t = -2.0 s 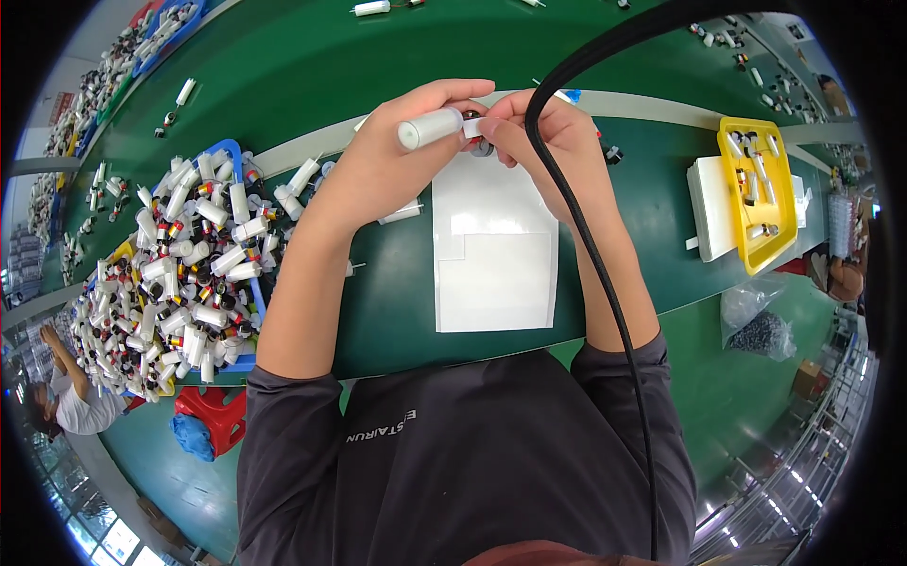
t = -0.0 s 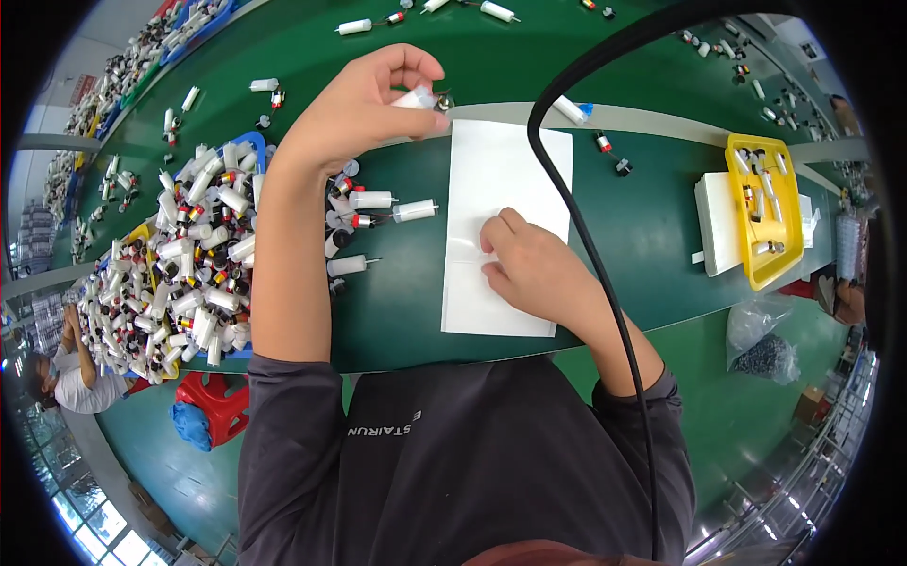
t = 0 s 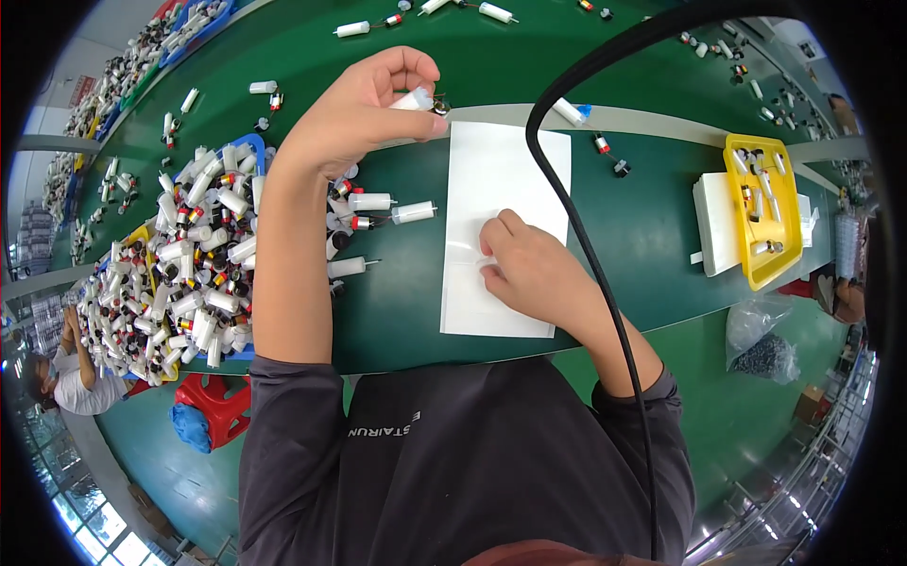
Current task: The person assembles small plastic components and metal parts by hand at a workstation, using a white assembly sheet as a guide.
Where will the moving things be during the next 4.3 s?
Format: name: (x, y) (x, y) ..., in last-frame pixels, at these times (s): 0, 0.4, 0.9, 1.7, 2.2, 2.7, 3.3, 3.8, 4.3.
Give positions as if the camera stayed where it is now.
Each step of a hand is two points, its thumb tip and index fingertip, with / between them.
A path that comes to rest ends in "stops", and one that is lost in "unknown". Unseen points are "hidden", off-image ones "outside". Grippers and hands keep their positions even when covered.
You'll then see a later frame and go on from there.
white cylinder pump assembly: (414, 100) (400, 77) (385, 70) (358, 60) (388, 56) (440, 63) (442, 90) (464, 105) (457, 123)
small white label: hidden hidden hidden hidden (483, 241) (516, 98) (494, 143) (489, 139) (505, 137)
left hand: (442, 120)/(436, 86) (428, 84)/(420, 54) (312, 37)/(331, 22) (413, 73)/(457, 64) (455, 101)/(461, 75) (481, 125)/(502, 89) (481, 131)/(496, 94) (490, 142)/(507, 105) (491, 149)/(510, 102)
right hand: (493, 268)/(496, 250) (491, 264)/(495, 252) (496, 254)/(497, 246) (489, 259)/(492, 246) (503, 243)/(512, 232) (484, 154)/(530, 111) (511, 143)/(513, 136) (506, 134)/(508, 133) (519, 123)/(512, 117)

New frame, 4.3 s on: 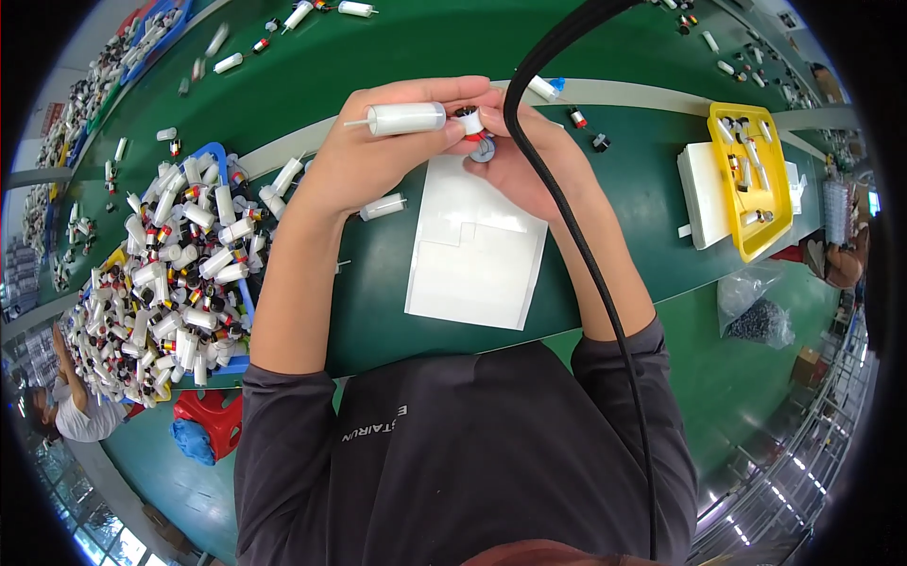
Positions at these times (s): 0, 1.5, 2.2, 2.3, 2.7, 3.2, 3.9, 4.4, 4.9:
white cylinder pump assembly: (407, 119) hidden (194, 139) stops
white cylinder pump assembly: hidden (122, 65) (145, 22) (191, 33) (233, 89) (294, 62) (393, 54) (386, 91) (407, 121)
small white label: hidden hidden hidden hidden hidden (500, 80) (504, 50) (483, 106) (459, 124)
left hand: (456, 138)/(473, 85) (265, 63)/outside (350, 33)/(386, 30) (317, 30)/(389, 31) (349, 47)/(404, 45) (419, 96)/(435, 55) (435, 100)/(459, 55) (450, 124)/(461, 78) (451, 126)/(472, 95)
right hand: (484, 106)/(476, 101) (475, 254)/(471, 234) (481, 247)/(481, 237) (485, 251)/(480, 241) (483, 248)/(480, 238) (485, 151)/(517, 99) (446, 152)/(500, 71) (475, 138)/(512, 77) (481, 119)/(475, 116)

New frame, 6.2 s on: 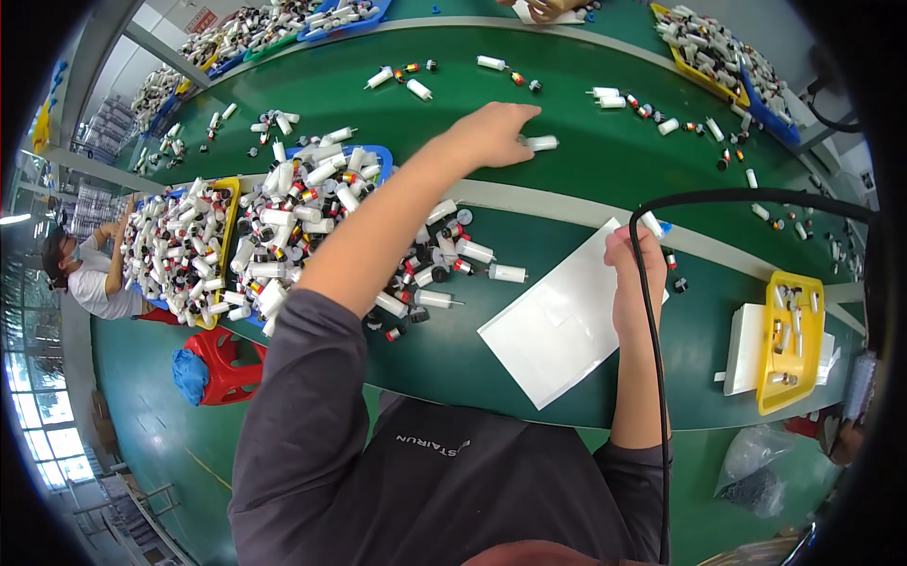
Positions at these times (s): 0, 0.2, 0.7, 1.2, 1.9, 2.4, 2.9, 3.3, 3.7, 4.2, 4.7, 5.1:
white label sheet: (570, 314) (570, 314) (588, 294) (589, 301) stops
white cylinder pump assembly: (419, 89) (420, 94) (422, 103) (397, 180) (568, 139) (589, 169) (580, 177) (594, 196) (596, 204) (595, 204) (599, 225) (499, 143)
small white label: hidden hidden hidden hidden hidden (626, 201) (623, 223) (595, 235) (593, 240) (593, 232) hidden hidden
left hand: (521, 138)/(534, 109) (419, 84)/(432, 51) (390, 94)/(384, 89) (403, 191)/(409, 169) (541, 136)/(562, 125) (589, 207)/(611, 177) (585, 224)/(604, 181) (589, 234)/(615, 201) (587, 242)/(615, 212) (594, 238)/(613, 221) (604, 260)/(631, 231) (468, 130)/(484, 116)
right hand: (612, 238)/(615, 236) (590, 292)/(598, 281) (587, 333)/(593, 301) (590, 336)/(593, 324) (597, 303)/(621, 281) (587, 241)/(626, 214) (615, 245)/(633, 231) (613, 234)/(610, 234) (609, 237)/(607, 237) (605, 236)/(607, 231) (623, 243)/(611, 224) (631, 303)/(629, 293)

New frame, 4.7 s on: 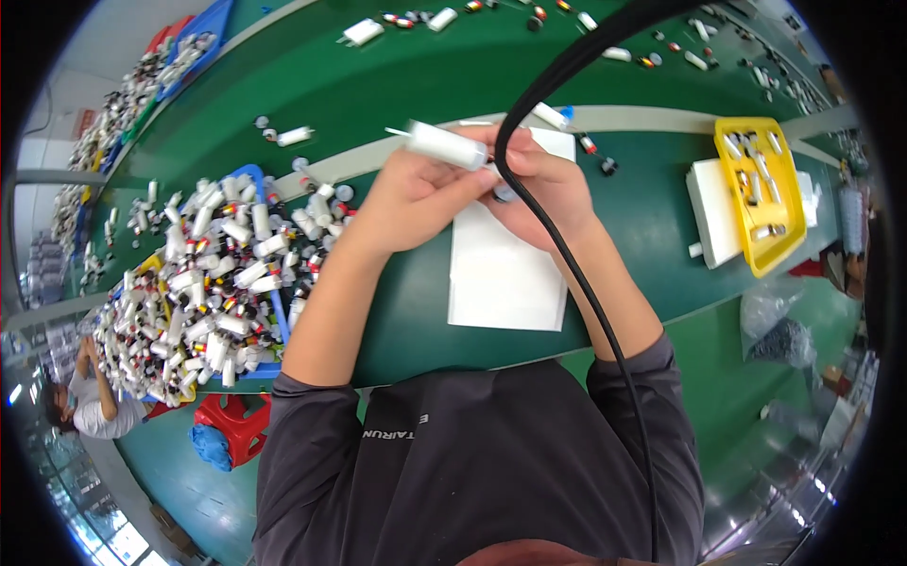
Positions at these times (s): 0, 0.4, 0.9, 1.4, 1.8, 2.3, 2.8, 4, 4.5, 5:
white cylinder pump assembly: (446, 146) (352, 108) (335, 106) (311, 104) (283, 102) stops
white cylinder pump assembly: (364, 34) (364, 34) (352, 36) (331, 21) (393, 103) (423, 103) (409, 126) (415, 166) (438, 181) (221, 143)
white cylinder pump assembly: (442, 18) (442, 18) (442, 18) (442, 18) (442, 18) (442, 18) (442, 18) (442, 18) (442, 18) (349, 46)
small white label: hidden hidden hidden hidden (468, 107) (500, 114) (491, 144) hidden hidden hidden
left hand: (493, 178)/(512, 134) (323, 110)/(335, 88) (350, 41)/(341, 33) (336, 15)/(339, 25) (370, 86)/(425, 82) (477, 158)/(478, 111) (468, 152)/(480, 115) (477, 167)/(491, 134) (448, 151)/(462, 118) (337, 55)/(317, 48)
right hand: (511, 150)/(490, 135) (553, 211)/(547, 200) (537, 264)/(528, 234) (534, 267)/(540, 246) (450, 189)/(488, 123) (479, 171)/(513, 126) (505, 152)/(509, 147) (488, 156)/(491, 149) (519, 155)/(511, 154) (537, 271)/(534, 233)

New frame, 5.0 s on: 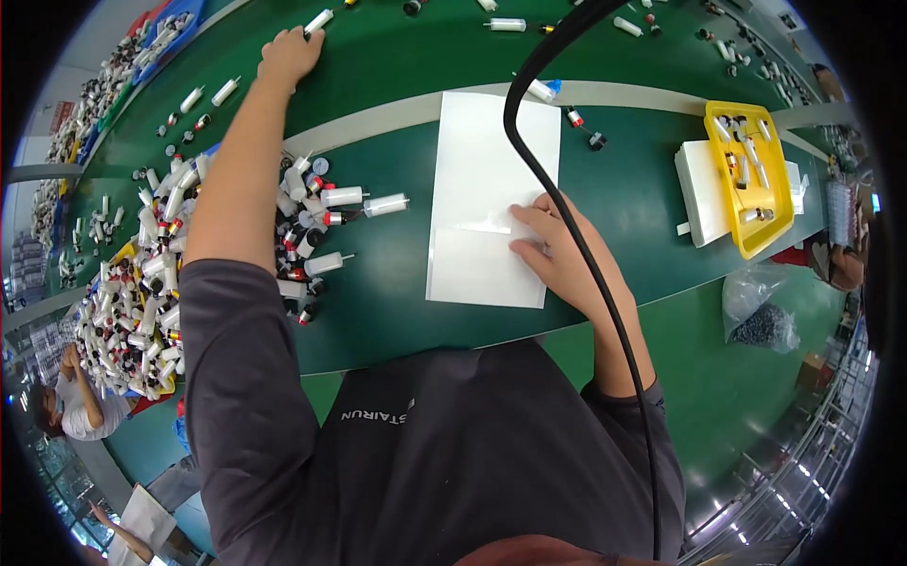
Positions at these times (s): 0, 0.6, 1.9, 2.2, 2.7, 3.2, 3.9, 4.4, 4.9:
white cylinder pump assembly: (319, 21) (288, 15) (384, 102) (406, 127) (425, 133) (418, 128) hidden hidden hidden
white cylinder pump assembly: (506, 24) (506, 24) (506, 24) (506, 24) (506, 24) (506, 24) (506, 24) (425, 6) (376, 82)
small white label: hidden (534, 241) (488, 103) (471, 126) (464, 120) hidden hidden hidden hidden
left hand: (306, 32)/(286, 26) outside (456, 121)/(469, 78) (460, 127)/(478, 89) (458, 134)/(482, 90) (469, 124)/(479, 79) (274, 80)/(271, 56) (392, 15)/(383, 18) (377, 66)/(432, 56)
right hand: (521, 250)/(517, 210) (529, 250)/(545, 226) (495, 118)/(503, 98) (489, 119)/(485, 115) (479, 114)/(477, 108) (486, 115)/(483, 100) (547, 244)/(540, 218) (544, 242)/(543, 225) (547, 226)/(558, 200)

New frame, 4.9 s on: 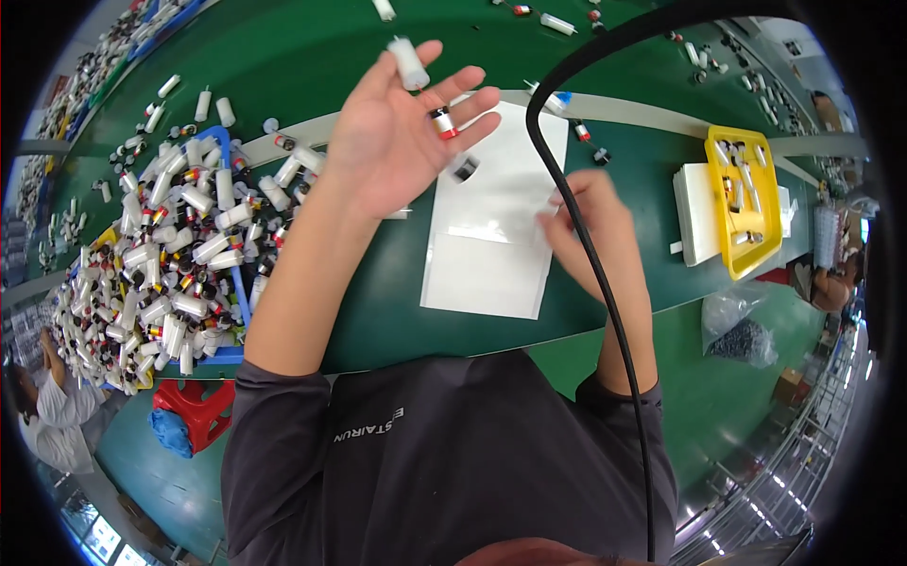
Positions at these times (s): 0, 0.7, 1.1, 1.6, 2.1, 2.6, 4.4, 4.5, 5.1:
white cylinder pump assembly: (408, 64) (457, 37) (442, 44) (448, 59) (478, 74) (471, 83) hidden hidden hidden
white cylinder pump assembly: (557, 24) (557, 24) (557, 24) (557, 24) (557, 24) (557, 24) outside outside (362, 43)
small white label: hidden (532, 71) (535, 71) (531, 88) (500, 128) (495, 124) hidden hidden hidden
left hand: (389, 52)/(446, 49) (486, 105)/(497, 75) (484, 107)/(488, 68) (484, 109)/(498, 79) (491, 131)/(513, 96) (484, 126)/(506, 94) outside outside (402, 45)/(435, 48)
right hand: (542, 232)/(555, 207) (502, 125)/(535, 86) (501, 127)/(544, 85) (550, 108)/(553, 96) (522, 120)/(516, 116) (511, 121)/(509, 117) (566, 259)/(570, 235) (570, 258)/(574, 224) (563, 205)/(593, 167)

